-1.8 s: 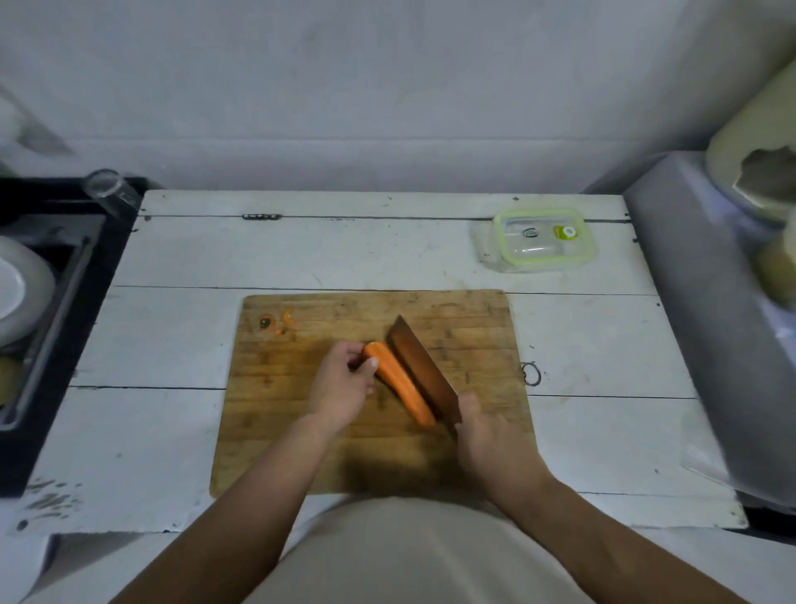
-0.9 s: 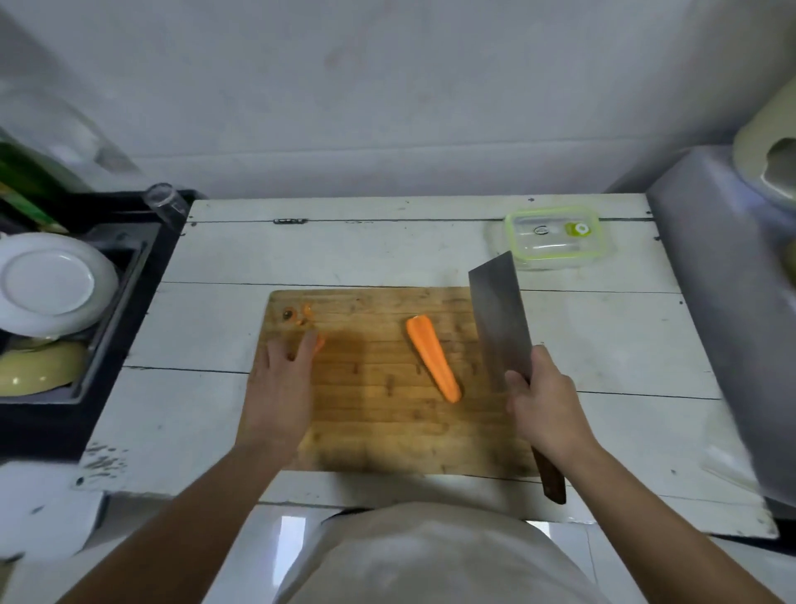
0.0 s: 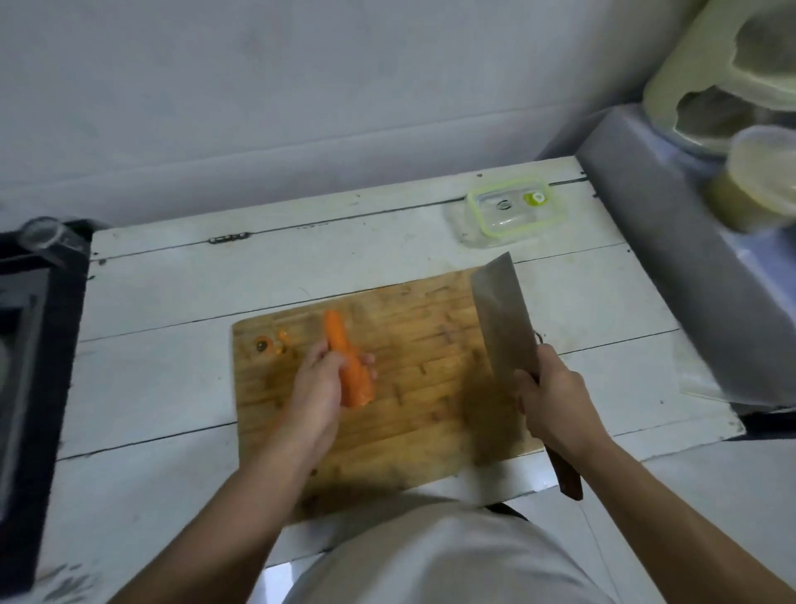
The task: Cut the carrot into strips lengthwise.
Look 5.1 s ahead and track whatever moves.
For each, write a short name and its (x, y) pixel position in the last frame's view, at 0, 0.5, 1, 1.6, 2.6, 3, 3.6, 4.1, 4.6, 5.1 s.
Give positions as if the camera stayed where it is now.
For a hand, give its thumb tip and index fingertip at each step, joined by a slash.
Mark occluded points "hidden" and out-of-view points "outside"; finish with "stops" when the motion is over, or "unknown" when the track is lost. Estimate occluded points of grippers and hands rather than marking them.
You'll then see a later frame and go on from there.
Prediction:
cleaver with wooden handle: (507, 328) (490, 308) (506, 312) (489, 308) (483, 330) (476, 337) (464, 336) (445, 339) (442, 343) (432, 344)
carrot half: (296, 403) (288, 422) stops
carrot half: (347, 359) (403, 367) (406, 367) (405, 369) (425, 367) (426, 354) (424, 348) (417, 349) (414, 345) (411, 344)
left hand: (344, 359)/(347, 338) (407, 363)/(383, 345) (414, 401)/(436, 371) (317, 352)/(330, 344) (414, 377)/(417, 350) (445, 390)/(428, 350) (456, 382)/(430, 356) (449, 386)/(423, 359) (447, 390)/(443, 370) (446, 403)/(446, 373)
right hand: (524, 370)/(525, 367) (512, 344)/(516, 343) (528, 349)/(533, 350) (510, 347)/(514, 344) (517, 359)/(528, 368) (514, 359)/(529, 373) (505, 376)/(513, 381) (489, 387)/(492, 388) (491, 389)/(484, 382) (484, 389)/(472, 375)

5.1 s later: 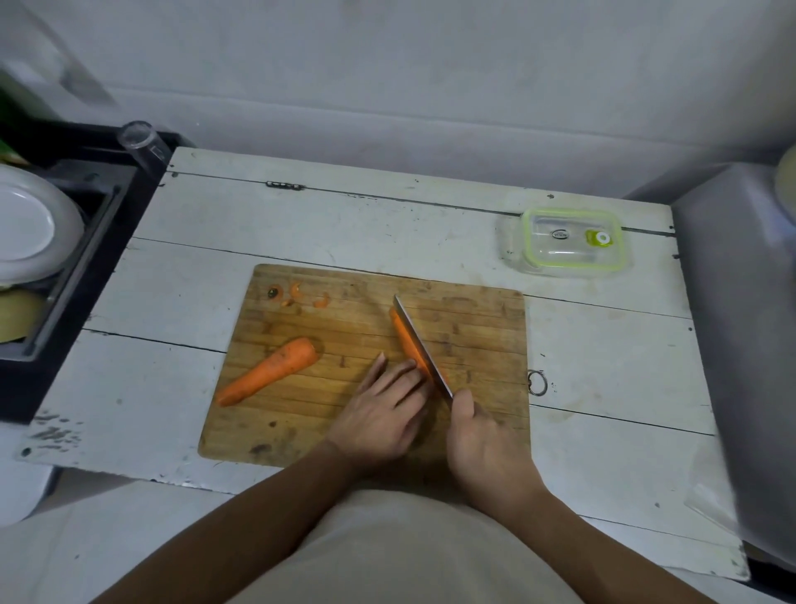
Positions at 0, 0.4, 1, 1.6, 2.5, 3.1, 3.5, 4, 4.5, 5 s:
cleaver with wooden handle: (423, 349) (425, 347) (416, 338) (418, 340) (405, 310) (501, 332) (524, 336) (533, 356) (494, 372) (548, 368)
carrot half: (409, 342) (410, 342) (407, 341) (408, 338) (428, 313) (428, 313) (431, 322) (435, 365) (451, 394) (455, 360)
tapered carrot wedge: hidden hidden hidden hidden (399, 336) (377, 328) (358, 347) stops
left hand: (419, 412)/(431, 382) (422, 414)/(429, 386) (424, 415)/(429, 385) (417, 415)/(427, 386) (418, 415)/(426, 393) (390, 390)/(389, 383) (419, 326)/(453, 324) (448, 380)/(435, 362) (444, 380)/(442, 405) (443, 372)/(440, 367)
right hand: (457, 413)/(452, 395) (458, 409)/(455, 385) (448, 401)/(447, 373) (452, 401)/(448, 371) (434, 365)/(432, 345) (513, 378)/(514, 374) (533, 382)/(536, 387) (539, 405)/(544, 406) (513, 424)/(517, 419) (559, 418)/(564, 426)

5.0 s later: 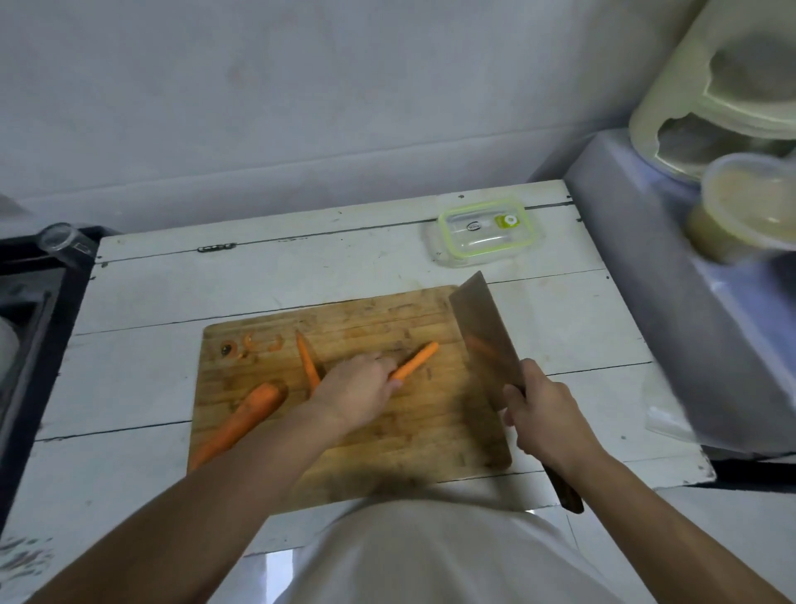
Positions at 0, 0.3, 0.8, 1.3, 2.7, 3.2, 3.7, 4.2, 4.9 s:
cleaver with wooden handle: (489, 342) (483, 343) (451, 355) (396, 372) (381, 380) (384, 379) (386, 382) (382, 380) (377, 371)
carrot half: (413, 362) (413, 383) (383, 405) (388, 397) (391, 403) stops
left hand: (402, 376)/(399, 372) (385, 382)/(396, 368) (382, 439)/(374, 397) (402, 424)/(378, 386) (397, 424)/(379, 381) (395, 423)/(376, 384) (397, 425)/(382, 386) (395, 424)/(385, 389) (389, 419)/(386, 392)
right hand: (510, 385)/(516, 390) (503, 385)/(509, 390) (479, 397)/(482, 392) (432, 417)/(432, 411) (426, 444)/(414, 416) (431, 429)/(417, 400) (433, 437)/(419, 407) (420, 440)/(410, 414) (422, 431)/(412, 398)

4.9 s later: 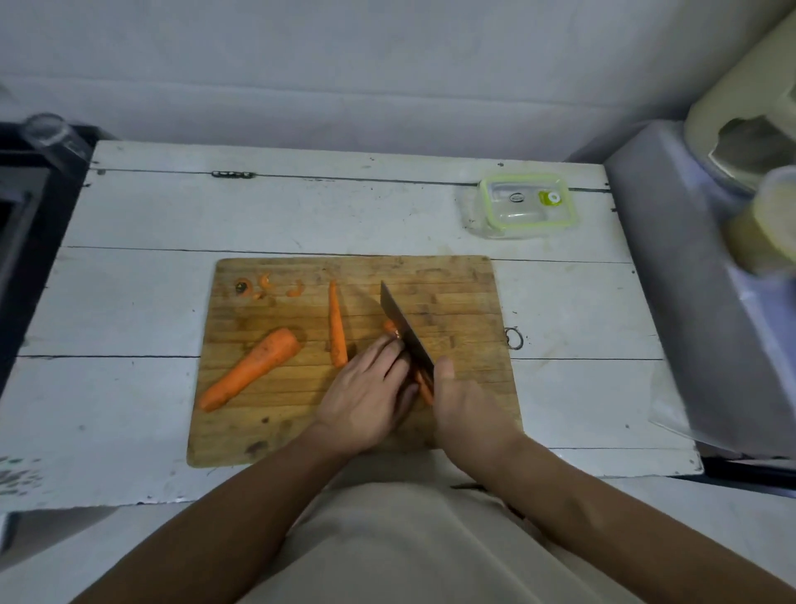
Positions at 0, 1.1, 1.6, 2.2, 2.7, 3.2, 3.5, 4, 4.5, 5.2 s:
cleaver with wooden handle: (408, 333) (483, 302) (503, 306) (433, 349) (424, 354) (421, 351) (416, 354) (414, 351) (424, 362) (415, 352)
carrot half: (415, 371) (430, 343) stops
long carrot slice: hidden (419, 379) (420, 358) (390, 360) (391, 357) (394, 356) (393, 356) (392, 352) stops
left hand: (412, 382)/(408, 355) (392, 362)/(423, 343) (389, 367)/(395, 366) (402, 384)/(407, 395) (388, 354)/(389, 361) (393, 355)/(401, 365) (391, 354)/(402, 360) (390, 357)/(404, 363) (390, 355)/(402, 367) (399, 362)/(412, 368)
right hand: (449, 397)/(440, 364) (509, 348)/(503, 358) (524, 352)/(518, 359) (464, 392)/(459, 387) (460, 396)/(462, 394) (455, 399)/(458, 396) (451, 400)/(451, 394) (451, 402)/(449, 392) (462, 416)/(460, 414) (452, 407)/(449, 400)

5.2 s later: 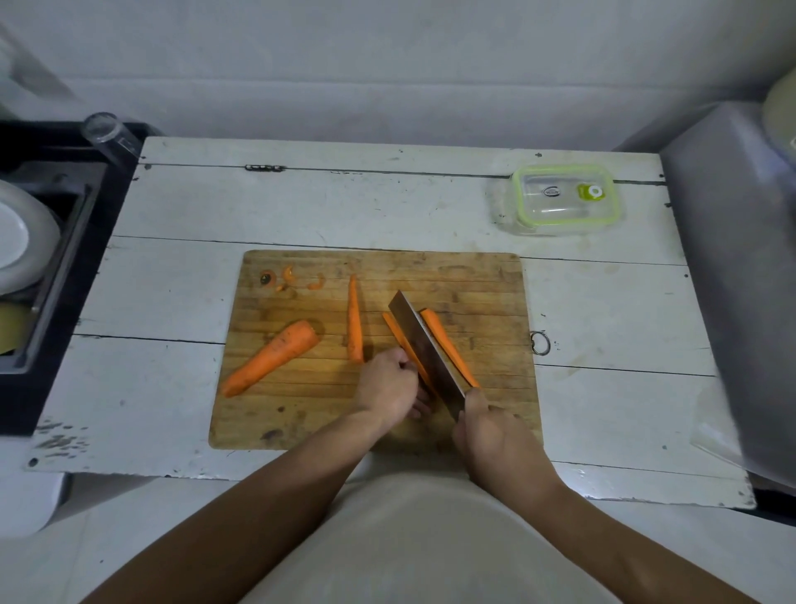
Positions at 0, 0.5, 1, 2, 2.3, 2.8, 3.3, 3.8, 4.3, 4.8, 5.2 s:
cleaver with wooden handle: (429, 352) (426, 348) (422, 345) (409, 335) (401, 328) (412, 324) (417, 326) (421, 309) (484, 307) (546, 324) (562, 326)
long carrot slice: (405, 347) (405, 344) (396, 331) (388, 322) (386, 322) (391, 326) (400, 336) (396, 335) (397, 365) (414, 386) (414, 386)
thin carrot strips: hidden hidden hidden hidden hidden hidden hidden hidden (429, 374) (429, 374) (451, 325)
left hand: (413, 362)/(427, 368) (412, 362)/(427, 369) (412, 359)/(426, 365) (408, 354)/(427, 362) (410, 351)/(428, 360) (410, 355)/(420, 372) (411, 353)/(417, 372) (409, 355)/(414, 379) (384, 328)/(383, 351) (432, 359)/(435, 357) (441, 356)/(437, 356)
right hand: (465, 412)/(462, 404) (460, 400)/(458, 390) (459, 411)/(453, 344) (443, 404)/(440, 362) (433, 392)/(432, 354) (443, 388)/(444, 355) (448, 387)/(446, 355) (441, 364)/(445, 339) (504, 354)/(499, 337) (557, 366)/(549, 357) (567, 369)/(559, 358)

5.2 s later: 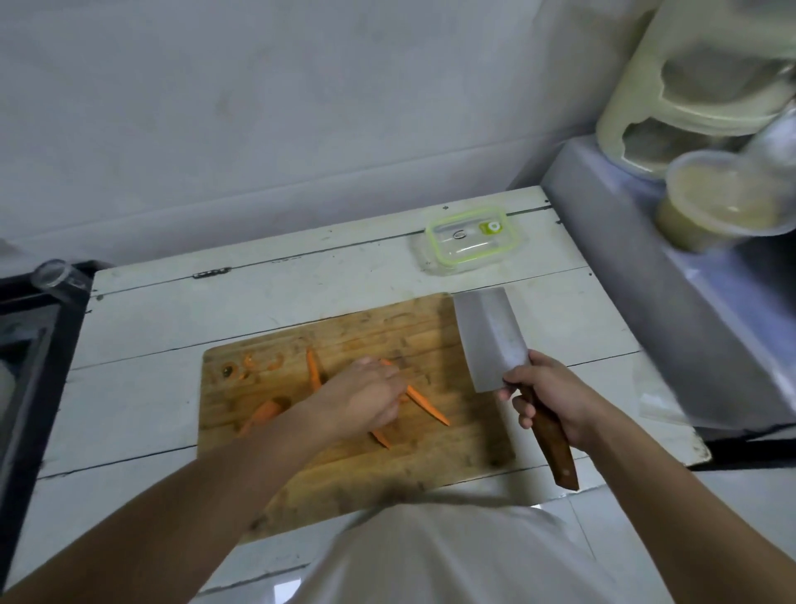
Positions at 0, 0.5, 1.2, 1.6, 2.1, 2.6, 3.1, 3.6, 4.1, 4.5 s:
cleaver with wooden handle: (493, 341) (483, 334) (529, 347) (511, 343) (518, 339) (488, 337) (462, 338) (483, 331) (434, 347) (390, 347)
carrot half: (420, 399) (420, 399) (420, 399) (368, 403) (351, 353) stops
thin carrot strips: (388, 365) (329, 364) (438, 339) (438, 339) (434, 346) (438, 365) (437, 365) (437, 369) (399, 377) (388, 389)
left hand: (401, 398)/(398, 399) (327, 324)/(337, 327) (399, 333)/(399, 328) (360, 396)/(378, 398) (412, 381)/(427, 342) (449, 415)/(451, 367) (415, 374)/(416, 340) (416, 351)/(433, 335) (394, 389)/(386, 385) (379, 401)/(379, 404)
right hand: (507, 377)/(500, 370) (493, 367)/(487, 361) (541, 385)/(535, 379) (531, 388)/(521, 371) (532, 384)/(522, 366) (515, 375)/(513, 368) (495, 377)/(492, 366) (505, 368)/(511, 372) (471, 392)/(470, 383) (437, 392)/(426, 380)

